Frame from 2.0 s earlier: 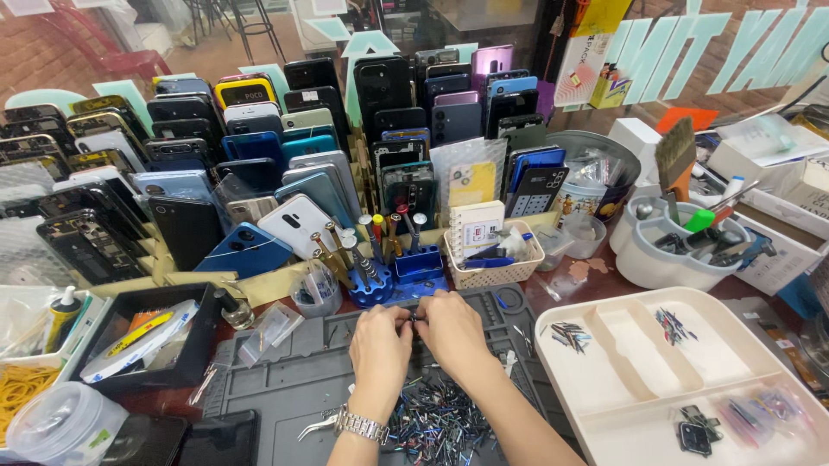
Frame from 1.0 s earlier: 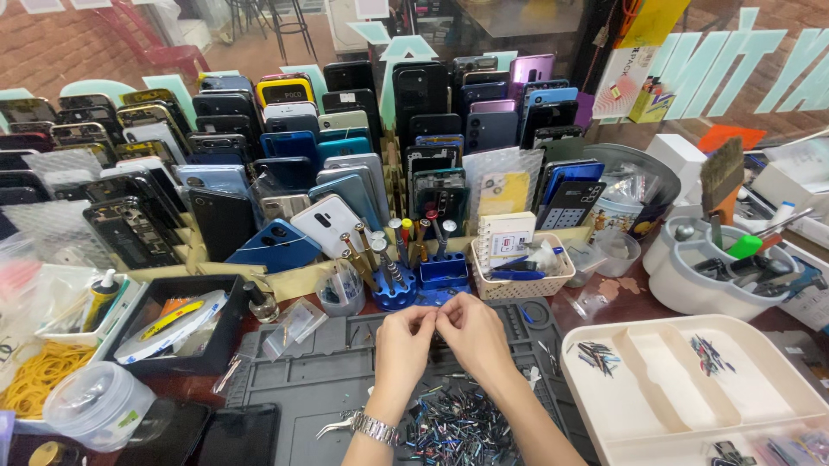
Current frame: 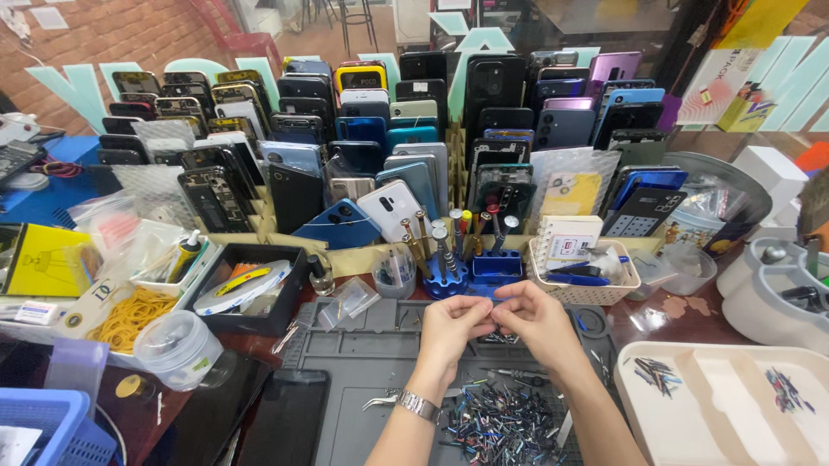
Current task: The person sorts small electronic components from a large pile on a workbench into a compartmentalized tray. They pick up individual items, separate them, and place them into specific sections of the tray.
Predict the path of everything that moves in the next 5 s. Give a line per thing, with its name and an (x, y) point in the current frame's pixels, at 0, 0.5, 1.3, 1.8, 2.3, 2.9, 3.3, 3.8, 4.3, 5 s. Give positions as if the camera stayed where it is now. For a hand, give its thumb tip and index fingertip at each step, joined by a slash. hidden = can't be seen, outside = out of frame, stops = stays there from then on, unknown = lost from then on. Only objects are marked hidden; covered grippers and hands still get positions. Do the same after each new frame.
small metal frame bracket: hidden hidden hidden (449, 357) (449, 357) (440, 352) (453, 334) (452, 343) (409, 349) (358, 357)
small phone side buttons: (495, 302) (491, 305) (488, 304) (644, 347) (672, 372) hidden hidden hidden hidden hidden
left hand: (486, 304)/(489, 304) (484, 302)/(488, 299) (483, 301)/(483, 295) (633, 355)/(628, 346) (669, 380)/(665, 373) (441, 365)/(430, 349) (443, 341)/(445, 337) (446, 340)/(455, 331) (354, 302)/(361, 292) (448, 388)/(450, 378)
right hand: (496, 311)/(496, 298) (497, 309)/(494, 305) (494, 307)/(493, 305) (655, 355)/(657, 350) (680, 370)/(682, 365) (475, 354)/(470, 345) (466, 343)/(463, 327) (457, 355)/(457, 346) (373, 357)/(373, 348) (494, 379)/(495, 376)

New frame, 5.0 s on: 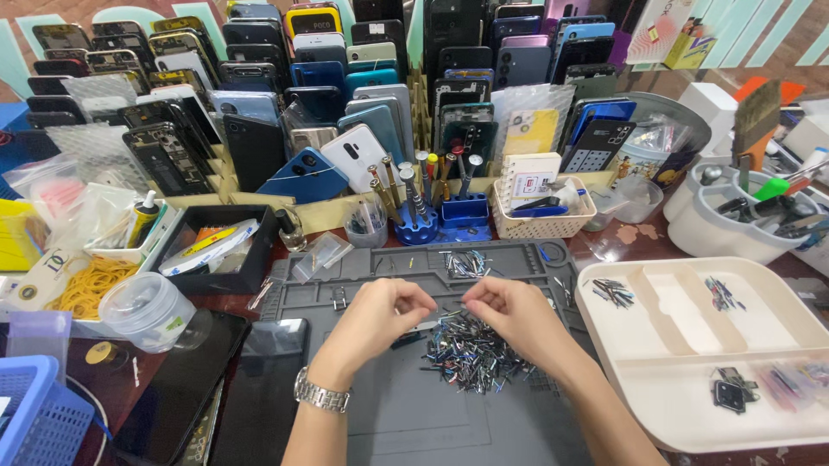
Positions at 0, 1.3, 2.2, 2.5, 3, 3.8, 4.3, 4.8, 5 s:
left hand: (425, 318)/(426, 310) (467, 329)/(467, 323) (474, 325)/(470, 322) (466, 300)/(469, 306) (472, 295)/(478, 302) (476, 333)/(470, 326) (476, 326)/(474, 320) (468, 286)/(474, 274) (473, 286)/(476, 277)
right hand: (468, 305)/(469, 304) (502, 329)/(496, 313) (489, 325)/(489, 316) (499, 305)/(490, 294) (486, 302)/(477, 285) (503, 288)/(504, 287) (499, 296)/(500, 294) (497, 288)/(489, 285) (497, 291)/(489, 286)

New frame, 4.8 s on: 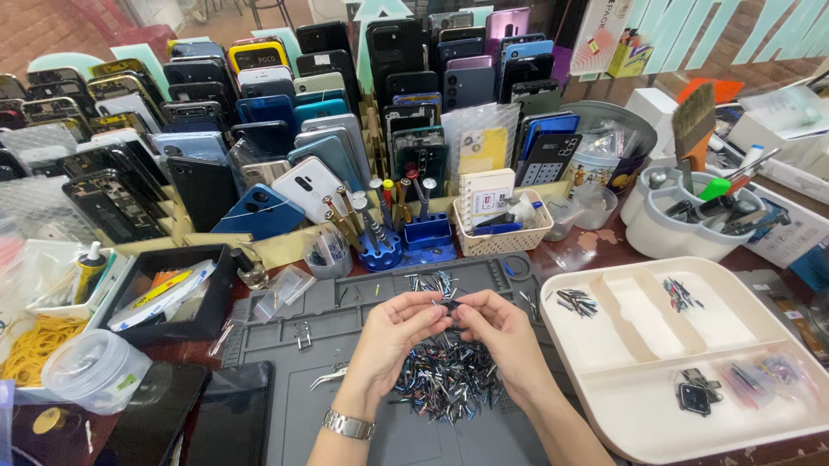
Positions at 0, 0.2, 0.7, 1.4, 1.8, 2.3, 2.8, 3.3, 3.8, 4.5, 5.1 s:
gray precision screwdriver: (457, 324) (457, 324) (457, 324) (457, 324) (457, 324) (457, 324) (456, 323) (455, 322) (462, 317) (453, 281) (393, 195)
small dark phone side buttons: (448, 304) (452, 304) (528, 294) (695, 284) (692, 278) (612, 280) hidden hidden hidden hidden hidden
left hand: (434, 311)/(440, 298) (440, 311)/(443, 300) (515, 297)/(521, 292) (684, 285)/(683, 282) (684, 268)/(680, 273) (605, 275)/(597, 275) (536, 285)/(532, 279) (429, 324)/(429, 314) (442, 324)/(441, 310) (412, 281)/(418, 277) (374, 261)/(378, 253)
right hand: (464, 310)/(457, 307) (463, 313)/(456, 308) (542, 305)/(539, 295) (706, 290)/(707, 285) (707, 289)/(694, 278) (624, 292)/(624, 289) (562, 279)/(558, 272) (483, 326)/(478, 312) (481, 325)/(482, 310) (478, 288)/(474, 276) (396, 193)/(397, 177)

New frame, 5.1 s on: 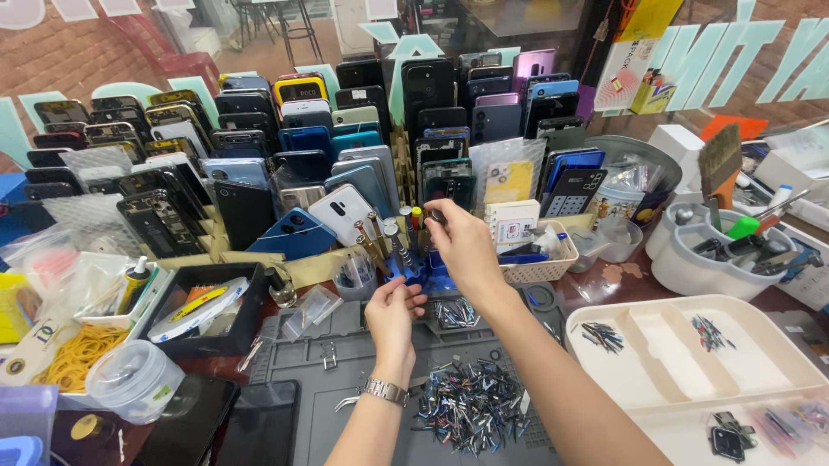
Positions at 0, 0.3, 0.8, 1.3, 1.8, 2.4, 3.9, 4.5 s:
gray precision screwdriver: (429, 225) (422, 223) (421, 241) stops
flat metal pry tool: (526, 399) (526, 399) (526, 399) (536, 352) (530, 361) (522, 352) (528, 250) hidden
left hand: (401, 287)/(404, 278) (402, 287)/(409, 279) (485, 336)/(487, 335) (547, 364)/(530, 351) (519, 354)/(519, 350) (513, 351)/(512, 346) (497, 280)/(502, 278) (453, 294)/(451, 296)
right hand: (429, 223)/(430, 207) (420, 216)/(422, 202) (466, 265)/(464, 233) (583, 333)/(565, 328) (533, 378)/(542, 350) (523, 358)/(539, 320) (551, 231)/(548, 227) (488, 269)/(479, 237)

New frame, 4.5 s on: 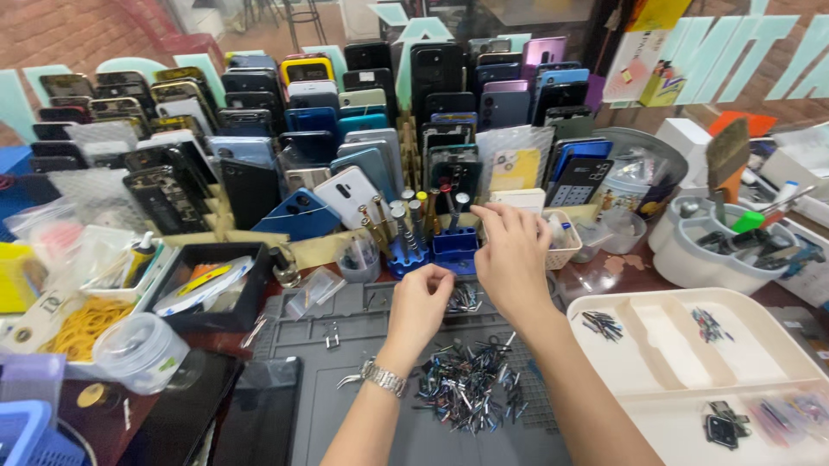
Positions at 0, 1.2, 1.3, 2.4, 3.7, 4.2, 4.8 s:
curved silver tweezers: (351, 379) (401, 338) (420, 286) hidden hidden hidden hidden
left hand: (450, 275)/(448, 277) (395, 351)/(388, 341) (418, 303)/(408, 298) (472, 289)/(469, 285) (459, 328)/(465, 330) (464, 340)/(468, 339) (436, 288)/(433, 287)
right hand: (485, 249)/(478, 218) (415, 342)/(418, 331) (429, 288)/(429, 286) (495, 210)/(507, 179) (482, 336)/(475, 332) (485, 325)/(479, 327) (449, 294)/(456, 286)

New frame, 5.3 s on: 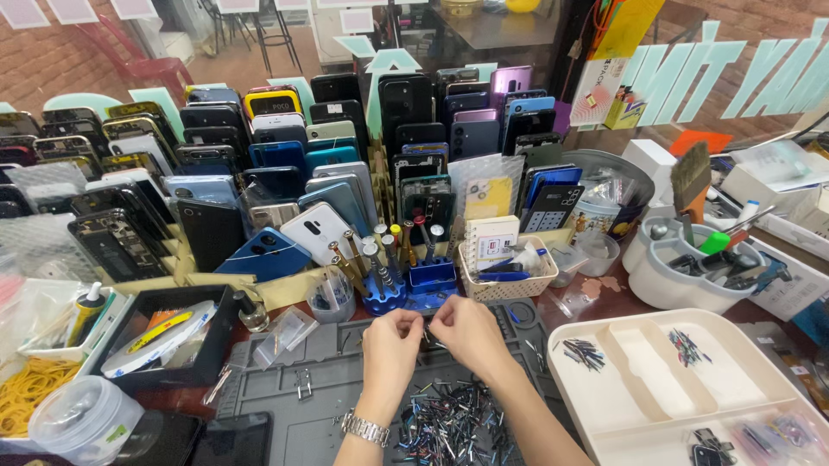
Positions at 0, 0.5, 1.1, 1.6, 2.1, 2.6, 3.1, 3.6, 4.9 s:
small phone side buttons: (426, 320) (432, 310) (432, 311) (431, 311) (450, 307) (584, 339) hidden hidden hidden
left hand: (420, 321)/(418, 320) (432, 318)/(440, 316) (426, 315)/(432, 314) (429, 318)/(437, 319) (445, 319)/(449, 318) (576, 348)/(571, 342) (470, 313)/(471, 308) (414, 313)/(416, 312) (422, 322)/(422, 315)
right hand: (436, 323)/(443, 322) (439, 307)/(433, 310) (444, 303)/(439, 304) (437, 313)/(432, 307) (456, 307)/(454, 303) (596, 340)/(593, 335) (521, 337)/(517, 324) (442, 338)/(448, 330) (459, 318)/(462, 309)

